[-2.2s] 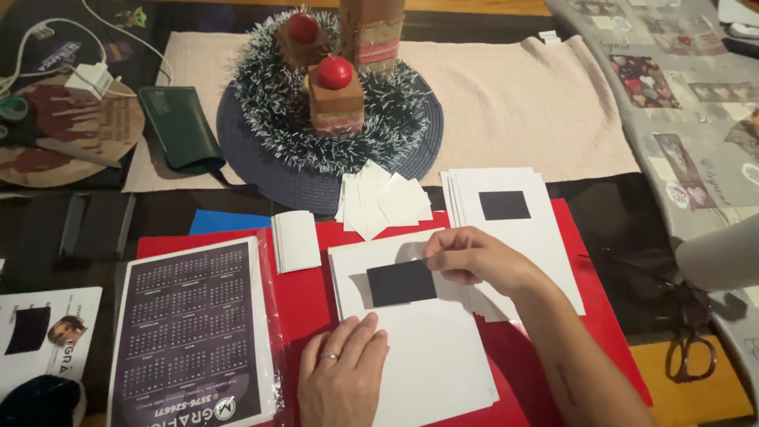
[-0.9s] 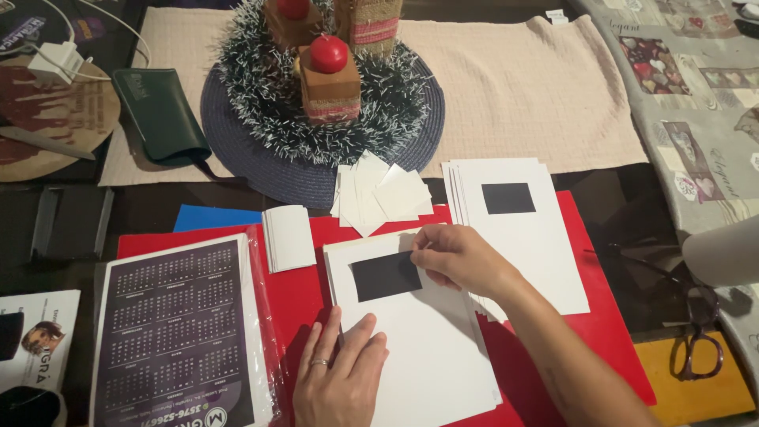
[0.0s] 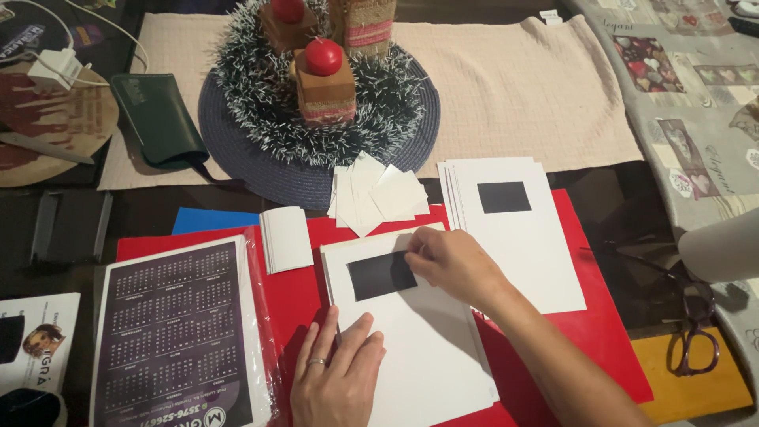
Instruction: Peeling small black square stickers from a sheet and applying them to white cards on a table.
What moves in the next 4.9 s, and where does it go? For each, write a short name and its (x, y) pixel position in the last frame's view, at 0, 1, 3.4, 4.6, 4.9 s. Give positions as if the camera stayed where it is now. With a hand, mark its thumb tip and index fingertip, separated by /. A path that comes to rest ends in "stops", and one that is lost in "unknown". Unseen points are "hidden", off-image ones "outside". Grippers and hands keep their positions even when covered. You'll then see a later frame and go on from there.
black rectangular sticker: (382, 275) (371, 278) (524, 181) (506, 199) (505, 198)
large white card: (413, 330) (413, 330) (534, 238) (521, 241) (518, 241)
right hand: (413, 256)/(417, 265) (384, 282)/(376, 266) (585, 267)/(581, 282) (582, 252)/(570, 265) (576, 255)/(582, 268)

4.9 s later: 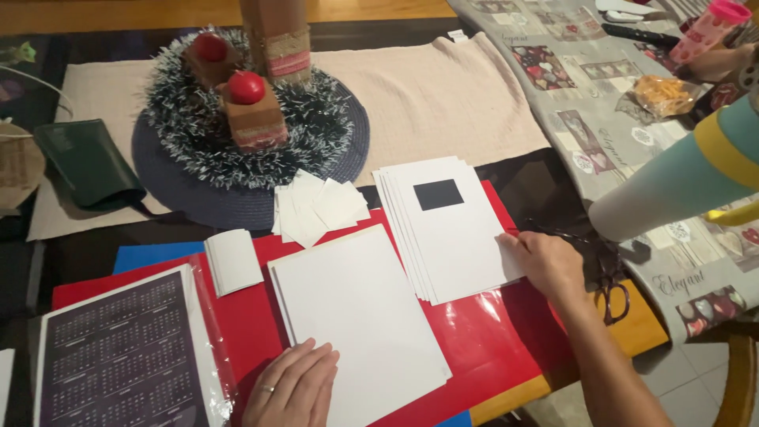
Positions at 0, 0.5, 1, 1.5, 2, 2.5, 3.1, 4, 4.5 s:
right hand: (505, 234)/(515, 246) (304, 265)/(305, 253) (241, 278)/(233, 255) (253, 286)/(231, 262) (251, 265)/(237, 255) (263, 263)/(237, 254) (240, 268)/(228, 258) (243, 283)/(221, 226) (236, 263)/(229, 231)

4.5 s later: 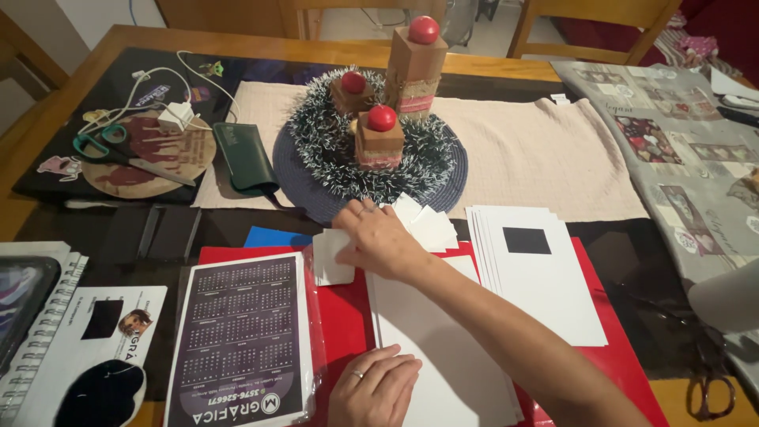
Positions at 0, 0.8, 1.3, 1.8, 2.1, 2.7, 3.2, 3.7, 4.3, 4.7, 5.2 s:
black rectangular sticker: (340, 251) (419, 242) (405, 245) (418, 235) (422, 232) (421, 230) (421, 231) (430, 238) (435, 244) stops
left hand: (414, 369)/(416, 362) (415, 285)/(402, 262) (395, 253)/(399, 259) (416, 261)/(411, 235) (433, 271)/(425, 232) (438, 275)/(426, 234) (442, 281)/(426, 236) (442, 285)/(429, 237) (438, 284)/(432, 242) (434, 284)/(427, 243) (440, 284)/(431, 238)
right hand: (339, 260)/(341, 231) (441, 241)/(439, 230) (429, 236)/(443, 218) (432, 244)/(428, 225) (438, 238)/(429, 228) (439, 240)/(429, 231) (439, 241)/(429, 235) (444, 237)/(434, 237) stops

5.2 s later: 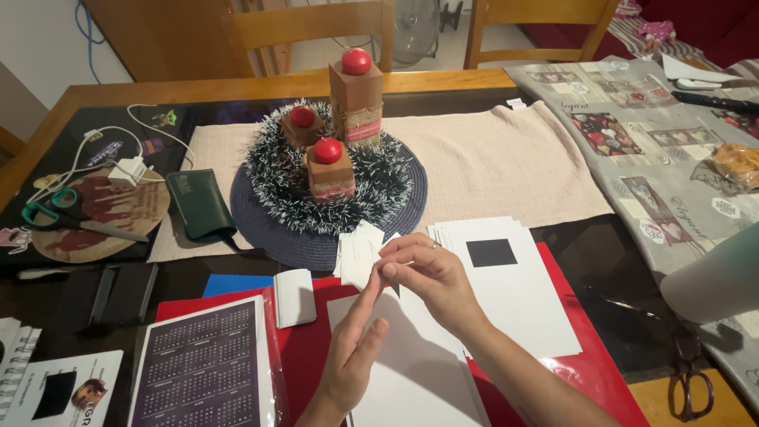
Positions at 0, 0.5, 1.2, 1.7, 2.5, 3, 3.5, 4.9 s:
black rectangular sticker: (387, 274) (386, 274) (382, 270) (379, 265) (373, 285) (350, 274) (406, 313) (445, 373)
white sticker backing paper: hidden hidden hidden hidden (374, 267) (388, 236) stops
left hand: (382, 321)/(376, 270) (383, 321)/(376, 272) (384, 323)/(375, 272) (391, 325)/(377, 274) (364, 303)/(367, 306) (336, 296)/(345, 296) (373, 326)/(379, 319) (390, 411)/(382, 375)
right hand: (385, 270)/(378, 268) (384, 272)/(380, 269) (384, 272)/(379, 270) (390, 272)/(387, 274) (395, 265)/(395, 265) (421, 210)/(413, 209) (422, 303)/(419, 306) (473, 356)/(477, 363)

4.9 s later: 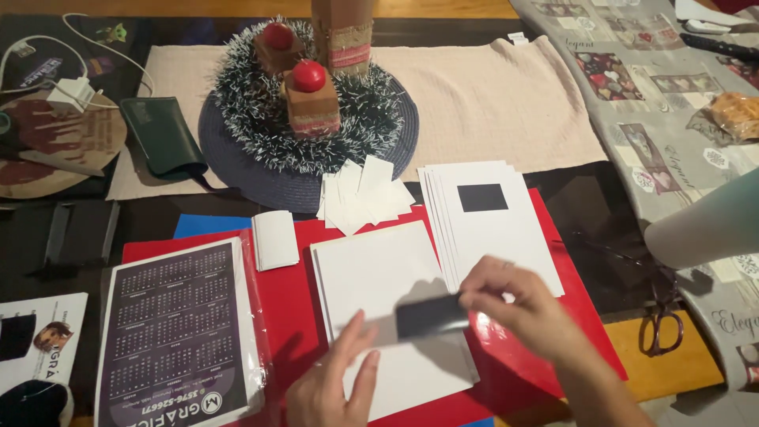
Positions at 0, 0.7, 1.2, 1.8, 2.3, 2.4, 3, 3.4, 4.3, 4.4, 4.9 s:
black rectangular sticker: (432, 317) (374, 273) (373, 271) (373, 268) (372, 268) (372, 268) (372, 270) (371, 268) (359, 267) (359, 266) (369, 268)
left hand: (375, 353)/(367, 319) (387, 341)/(382, 327) (387, 339)/(383, 328) (388, 339)/(383, 327) (388, 339)/(383, 327) (387, 339)/(382, 328) (387, 339)/(381, 327) (386, 338)/(381, 327) (387, 341)/(381, 328) (387, 340)/(381, 326) (430, 413)/(386, 334)
right hand: (460, 300)/(464, 308) (398, 252)/(404, 263) (395, 250)/(411, 263) (396, 249)/(391, 256) (395, 251)/(395, 256) (394, 253)/(393, 255) (392, 260)/(398, 249) (393, 262)/(400, 223) (345, 281)/(338, 265) (344, 285)/(338, 264) (422, 273)/(411, 247)

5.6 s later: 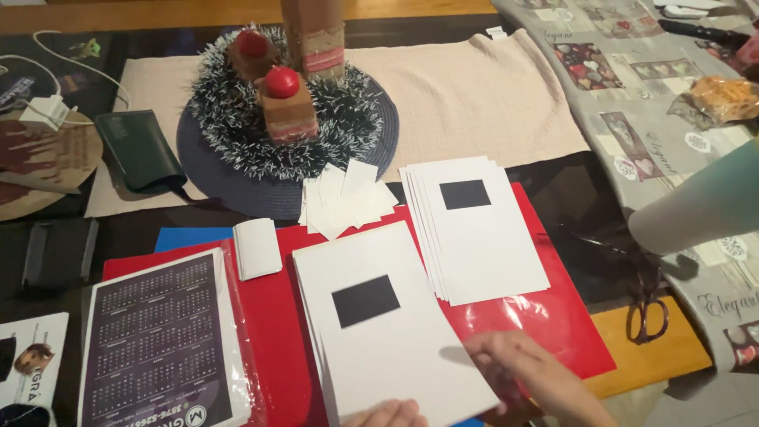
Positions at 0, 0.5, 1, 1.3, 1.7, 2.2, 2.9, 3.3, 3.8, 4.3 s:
black rectangular sticker: (365, 301) (469, 186) (465, 193) stops
large white card: (391, 350) (486, 236) (484, 232) (478, 230) stops
right hand: (484, 344)/(468, 354) (535, 260)/(533, 270) (528, 244)/(537, 263) (525, 249)/(555, 250) (349, 251)/(349, 244) (261, 273)/(259, 233) (266, 259)/(261, 237) (270, 256)/(243, 241) (249, 257)/(256, 250) (242, 274)/(263, 261)

